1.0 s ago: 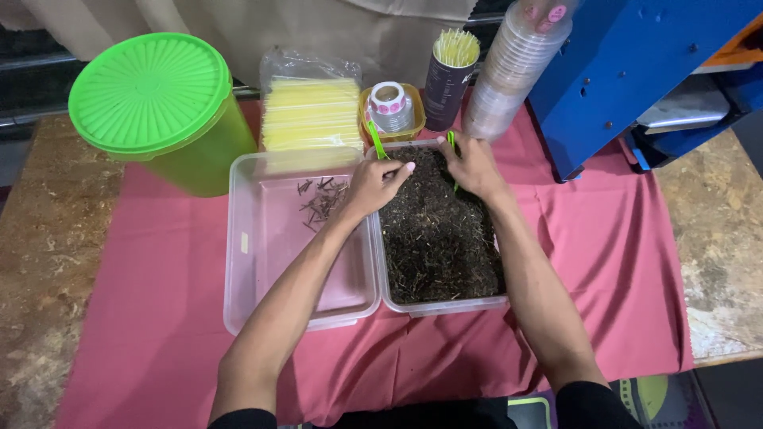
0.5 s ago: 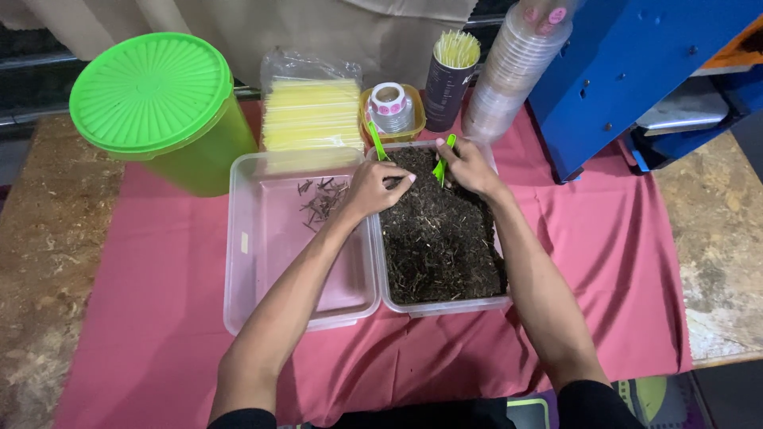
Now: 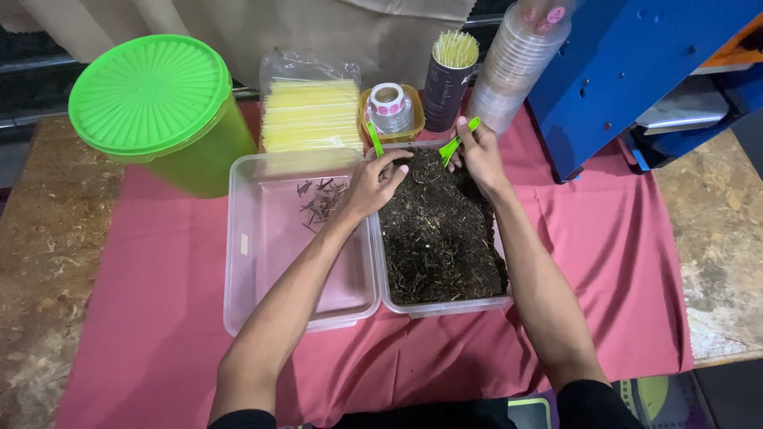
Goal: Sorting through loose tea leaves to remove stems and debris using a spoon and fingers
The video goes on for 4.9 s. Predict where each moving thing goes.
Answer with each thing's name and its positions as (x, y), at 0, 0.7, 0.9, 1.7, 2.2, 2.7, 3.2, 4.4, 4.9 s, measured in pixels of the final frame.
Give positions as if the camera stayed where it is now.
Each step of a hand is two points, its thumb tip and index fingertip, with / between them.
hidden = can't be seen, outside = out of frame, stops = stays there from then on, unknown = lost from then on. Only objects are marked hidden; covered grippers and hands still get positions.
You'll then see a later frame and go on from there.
left hand: (404, 174)/(412, 159) (414, 181)/(415, 156) (412, 178)/(415, 159) (411, 175)/(410, 160) (419, 187)/(415, 157) (420, 189)/(416, 157) (417, 180)/(418, 161) stops

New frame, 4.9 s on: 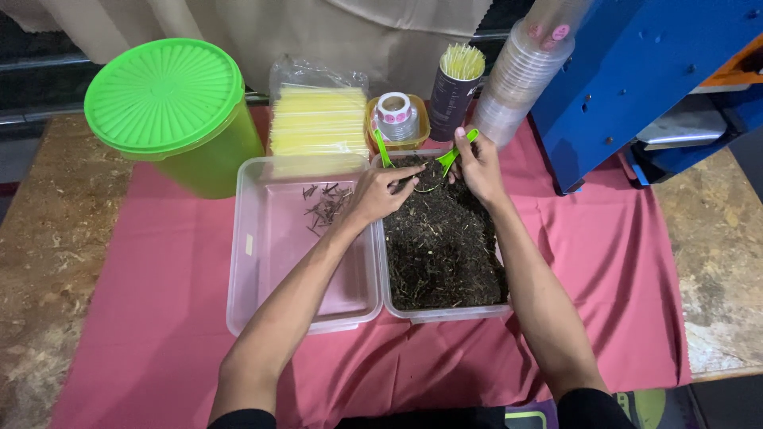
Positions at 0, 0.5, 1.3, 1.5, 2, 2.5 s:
left hand: (418, 183)/(428, 169) (415, 183)/(421, 168) (416, 185)/(420, 173) (414, 183)/(416, 175) (416, 180)/(413, 181) (426, 197)/(432, 180)

